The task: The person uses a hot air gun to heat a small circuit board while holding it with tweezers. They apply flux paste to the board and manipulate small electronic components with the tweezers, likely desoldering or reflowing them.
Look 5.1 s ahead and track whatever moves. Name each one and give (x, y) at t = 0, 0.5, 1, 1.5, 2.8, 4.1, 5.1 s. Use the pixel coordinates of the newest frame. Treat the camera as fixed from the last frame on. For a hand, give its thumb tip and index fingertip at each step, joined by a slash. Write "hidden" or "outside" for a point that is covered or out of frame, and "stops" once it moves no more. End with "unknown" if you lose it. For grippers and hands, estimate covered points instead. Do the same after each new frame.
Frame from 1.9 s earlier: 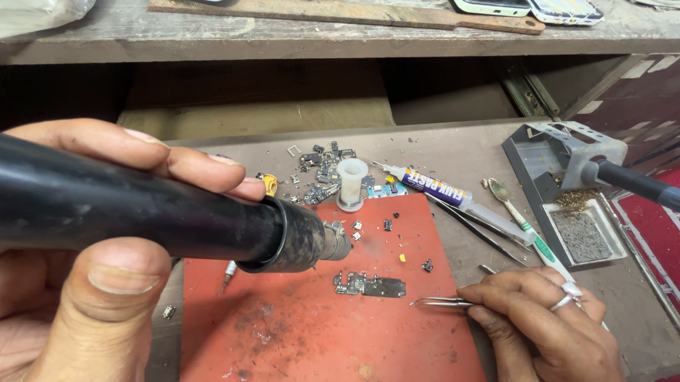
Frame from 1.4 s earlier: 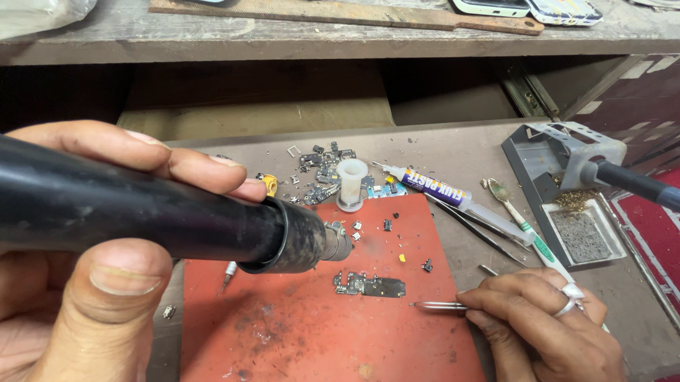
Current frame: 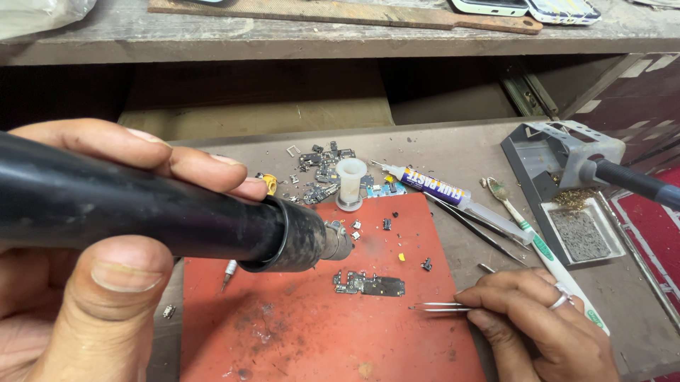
black hot air gun: (175, 212) (174, 211) (172, 212) (165, 215) (127, 215) (133, 215) (139, 220)
curved metal tweezers: (453, 307) (452, 307) (451, 309) (450, 310) (383, 298) (389, 304) (387, 303)
left hand: (153, 214)/(143, 163) (150, 214)/(141, 162) (147, 215)/(139, 164) (138, 218)/(135, 161) (104, 226)/(110, 165) (131, 220)/(127, 153) (134, 230)/(128, 155)
right hand: (471, 311)/(471, 295) (471, 310)/(472, 297) (469, 315)/(471, 299) (463, 309)/(472, 295) (388, 303)/(400, 288) (411, 317)/(411, 299) (409, 316)/(408, 297)

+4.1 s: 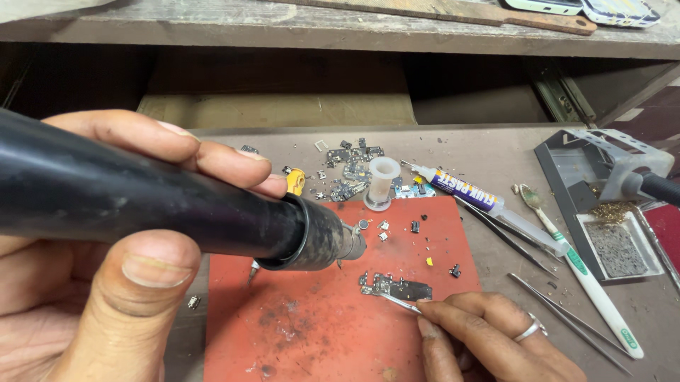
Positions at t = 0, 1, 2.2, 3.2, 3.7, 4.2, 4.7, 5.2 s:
black hot air gun: (181, 205) (186, 210) (188, 213) stops
left hand: (189, 212)/(171, 140) (191, 223)/(172, 141) (191, 223)/(170, 141) (194, 228)/(178, 152) (241, 248)/(216, 173) (251, 254)/(227, 178) (250, 254)/(227, 178) (243, 257)/(227, 181)

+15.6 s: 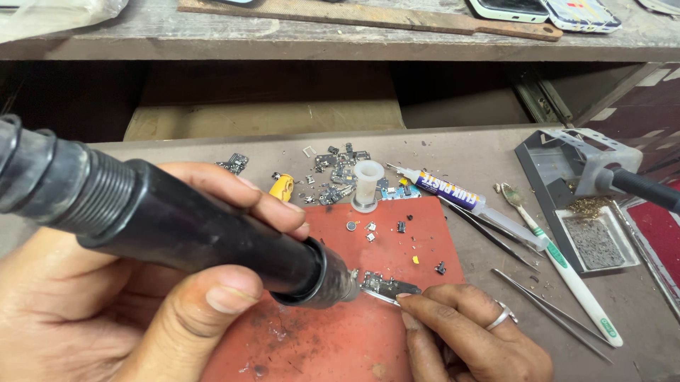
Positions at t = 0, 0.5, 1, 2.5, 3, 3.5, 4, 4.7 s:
black hot air gun: (185, 226) (177, 222) (175, 224) (168, 212) (171, 215) (173, 218) (179, 221) (181, 220)
curved metal tweezers: (388, 299) (387, 300) (386, 301) (386, 302) (386, 302) (390, 303) (425, 292) (431, 310)
left hand: (241, 258)/(225, 188) (235, 255)/(217, 188) (237, 261)/(218, 190) (196, 196)/(154, 153) (199, 199)/(162, 159) (201, 201)/(165, 160) (217, 217)/(185, 165) (221, 215)/(191, 169)
right hand: (413, 313)/(412, 295) (413, 314)/(412, 296) (410, 311)/(412, 295) (409, 312)/(410, 296) (409, 314)/(410, 298) (410, 313)/(412, 296) (435, 301)/(441, 283) (445, 314)/(445, 296)

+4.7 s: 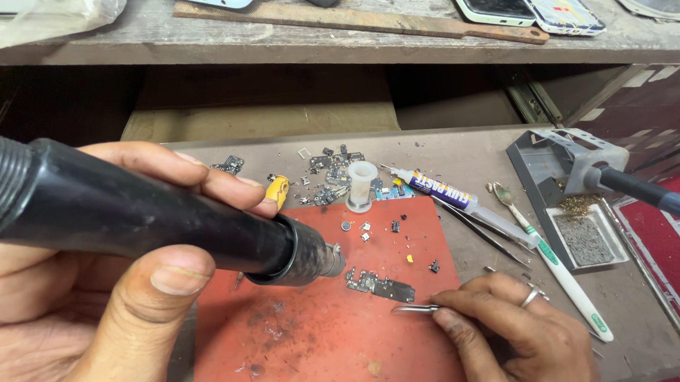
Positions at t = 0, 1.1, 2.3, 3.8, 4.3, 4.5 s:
curved metal tweezers: (427, 309) (461, 241) (435, 235) (393, 286) stops
tiny black connector component: (395, 226) (395, 226) (394, 227) (354, 281) stops
right hand: (441, 312)/(440, 294) (475, 250)/(476, 229) (448, 239)/(447, 226) (406, 296)/(411, 280) stops

